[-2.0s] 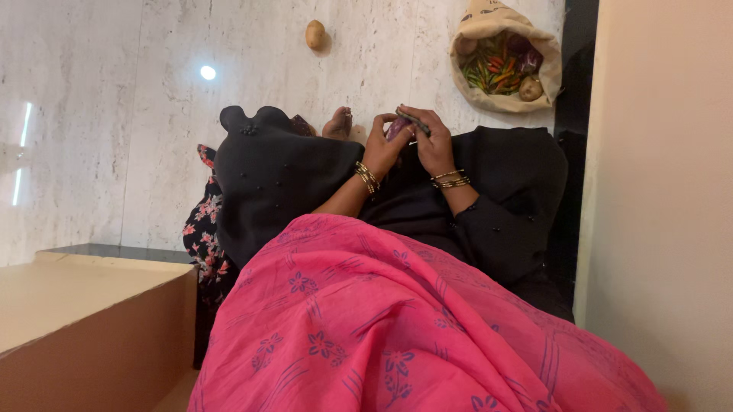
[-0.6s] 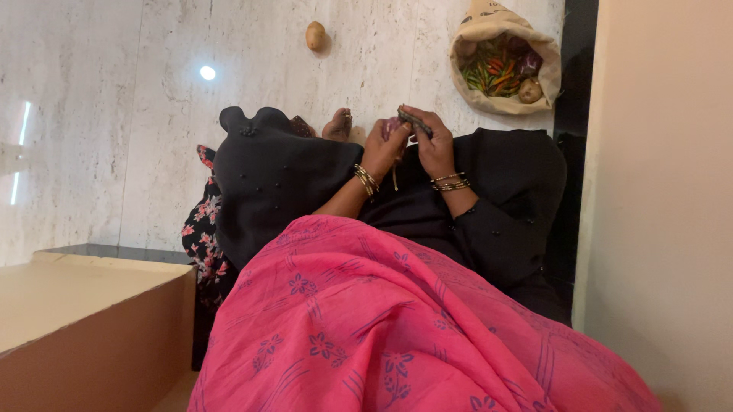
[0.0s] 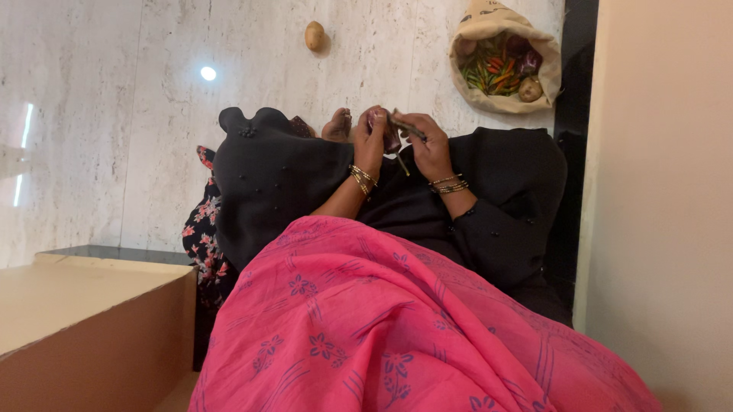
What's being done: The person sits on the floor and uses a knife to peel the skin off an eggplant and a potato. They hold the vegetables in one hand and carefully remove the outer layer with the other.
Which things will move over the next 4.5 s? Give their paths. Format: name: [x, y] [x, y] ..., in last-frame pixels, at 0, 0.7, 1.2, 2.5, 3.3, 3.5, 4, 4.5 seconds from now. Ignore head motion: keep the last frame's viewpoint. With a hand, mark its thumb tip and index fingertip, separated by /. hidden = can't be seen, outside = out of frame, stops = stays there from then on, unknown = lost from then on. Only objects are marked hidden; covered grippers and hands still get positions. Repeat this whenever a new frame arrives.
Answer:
slender purple eggplant: [384, 129] [374, 123] [380, 135] hidden hidden hidden hidden [445, 25]
small dark folded cloth: [408, 127] [409, 134] [402, 133] [397, 146] hidden hidden hidden [612, 4]
left hand: [380, 112]/[382, 107] [391, 115]/[375, 114] [378, 117]/[378, 121] [377, 118]/[381, 118] [440, 224]/[430, 197] [426, 235]/[425, 208] [400, 260]/[400, 218] [389, 260]/[390, 218]
right hand: [409, 129]/[398, 115] [406, 135]/[395, 120] [402, 136]/[391, 121] [390, 155]/[391, 120] [590, 159]/[654, 124] [478, 127]/[505, 86] [384, 106]/[389, 75] [484, 49]/[498, 8]

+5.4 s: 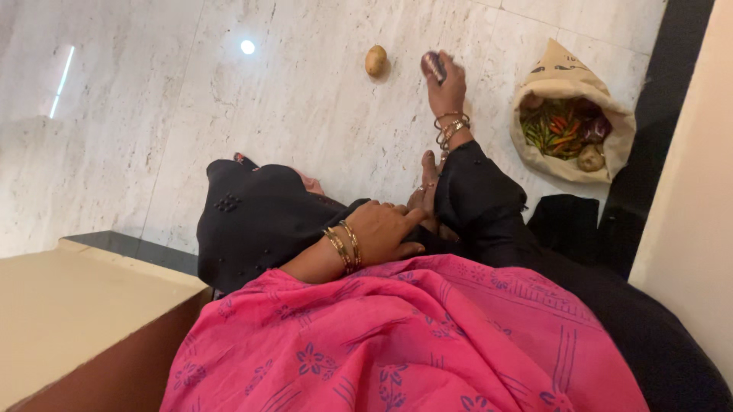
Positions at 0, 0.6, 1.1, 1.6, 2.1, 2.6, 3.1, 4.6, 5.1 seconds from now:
plump striped purple eggplant: [596, 129] [596, 129] [596, 129] [596, 129] [602, 80] [485, 128] [520, 162] [530, 172] [528, 150]
small dark folded cloth: [438, 66] hidden hidden hidden hidden [541, 168] [565, 146] [548, 155] [515, 156]
left hand: [418, 251]/[419, 217] [420, 251]/[416, 219] [397, 224]/[392, 187] [472, 218]/[487, 170] [487, 188]/[490, 170] [464, 101]/[458, 81] [500, 127]/[495, 82] [519, 142]/[504, 128] [482, 91]/[489, 80]
right hand: [430, 70]/[441, 45] [454, 34]/[454, 8] [569, 52]/[580, 48] [563, 101]/[568, 114] [618, 64]/[626, 69] [505, 172]/[523, 146] [561, 146]/[569, 121] [539, 148]/[536, 134] [510, 157]/[507, 139]

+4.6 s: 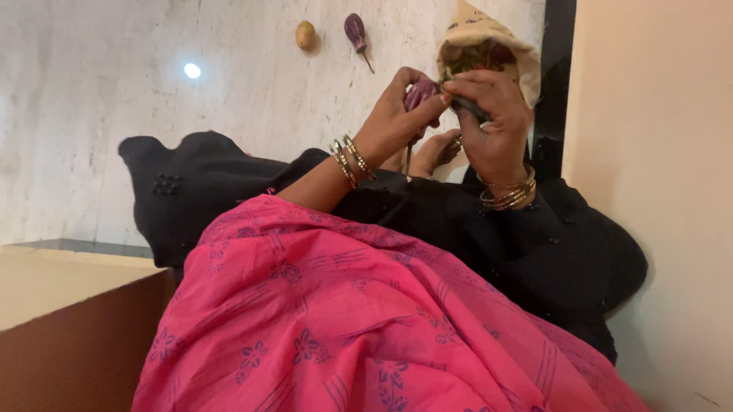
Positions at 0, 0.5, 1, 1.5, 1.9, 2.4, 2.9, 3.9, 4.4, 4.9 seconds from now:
plump striped purple eggplant: [420, 101] [409, 77] [409, 92] [424, 95] [412, 70] [431, 102] [410, 65] [430, 99] [418, 90] [418, 80]
small dark folded cloth: [467, 104] [438, 110] [463, 91] [485, 67] [462, 87] [475, 76] [459, 88] [468, 79] [455, 93] [468, 82]
left hand: [444, 98]/[432, 88] [399, 48]/[408, 39] [439, 69]/[435, 61] [454, 91]/[451, 51] [440, 68]/[419, 33] [455, 93]/[450, 66] [427, 59]/[417, 35] [441, 73]/[443, 56] [429, 65]/[432, 58] [438, 71]/[416, 46]
right hand: [460, 100]/[451, 83] [436, 112]/[426, 92] [454, 89]/[451, 66] [485, 68]/[486, 43] [448, 82]/[445, 66] [470, 74]/[467, 57] [451, 83]/[448, 68] [462, 75]/[456, 60] [447, 89]/[442, 74] [465, 79]/[461, 58]

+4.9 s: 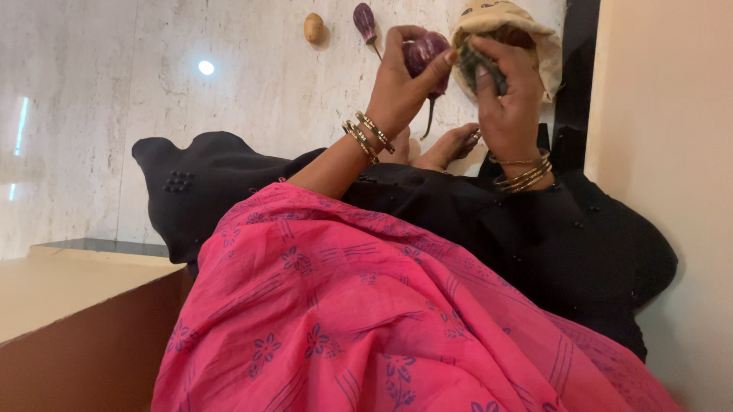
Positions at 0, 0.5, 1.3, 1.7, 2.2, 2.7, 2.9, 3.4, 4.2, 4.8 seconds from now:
plump striped purple eggplant: [427, 59] [426, 45] [413, 47] [446, 64] [431, 63] [432, 63] [437, 67] [436, 64] [431, 66] [417, 54]
small dark folded cloth: [481, 69] [466, 77] [454, 101] [481, 70] [484, 66] [468, 79] [480, 83] [482, 77] [490, 75] [454, 101]
left hand: [451, 58]/[428, 34] [436, 43]/[424, 15] [436, 44]/[415, 27] [455, 68]/[455, 30] [448, 64]/[443, 32] [429, 41]/[438, 39] [437, 46]/[445, 49] [433, 45]/[445, 37] [457, 76]/[441, 37] [435, 48]/[423, 35]
right hand: [479, 66]/[475, 44] [466, 80]/[458, 56] [452, 98]/[450, 82] [477, 72]/[473, 53] [484, 77]/[477, 52] [469, 87]/[458, 71] [476, 79]/[467, 64] [477, 77]/[478, 56] [476, 72]/[478, 52] [455, 99]/[447, 79]

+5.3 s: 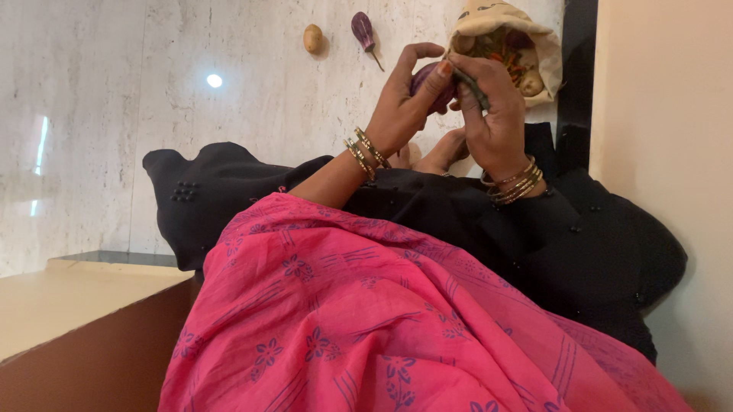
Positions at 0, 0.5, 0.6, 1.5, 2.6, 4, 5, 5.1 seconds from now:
plump striped purple eggplant: [432, 88] [421, 65] [427, 71] [436, 70] [422, 57] [427, 69] stops
left hand: [442, 70]/[443, 55] [444, 71]/[423, 43] [455, 79]/[436, 52] [456, 83]/[442, 43] [439, 66]/[423, 34] [445, 71]/[437, 41] stops

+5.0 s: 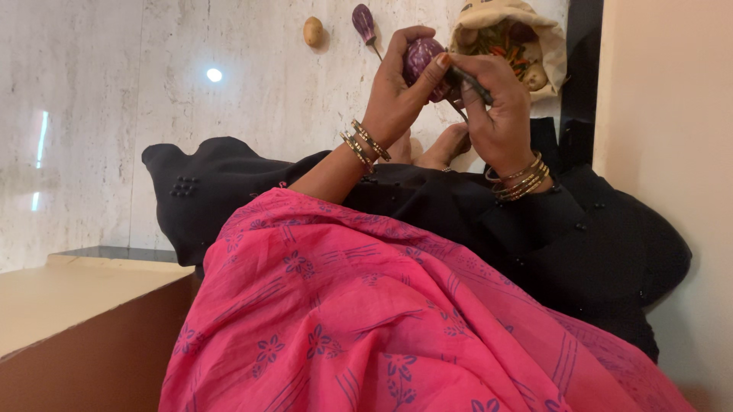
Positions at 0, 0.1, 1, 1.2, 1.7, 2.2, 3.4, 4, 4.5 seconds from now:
plump striped purple eggplant: [425, 64] [425, 65] [432, 65] [427, 63] [441, 80] [434, 64] [448, 80] [446, 77] [430, 65]
small dark folded cloth: [470, 84] [469, 84] [472, 72] [470, 79] [472, 65] [475, 70] [486, 63] [477, 65] [467, 77]
left hand: [443, 62]/[434, 33] [443, 61]/[435, 34] [445, 62]/[429, 27] [446, 64]/[435, 30] [460, 84]/[446, 32] [448, 69]/[434, 39] [462, 88]/[452, 49] [459, 83]/[447, 42] [444, 63]/[437, 35]
right hand: [466, 79]/[454, 61] [466, 79]/[454, 63] [467, 75]/[458, 49] [466, 78]/[456, 54] [471, 74]/[461, 50] [474, 73]/[464, 49] [484, 68]/[476, 46] [473, 69]/[465, 48] [461, 79]/[457, 56]

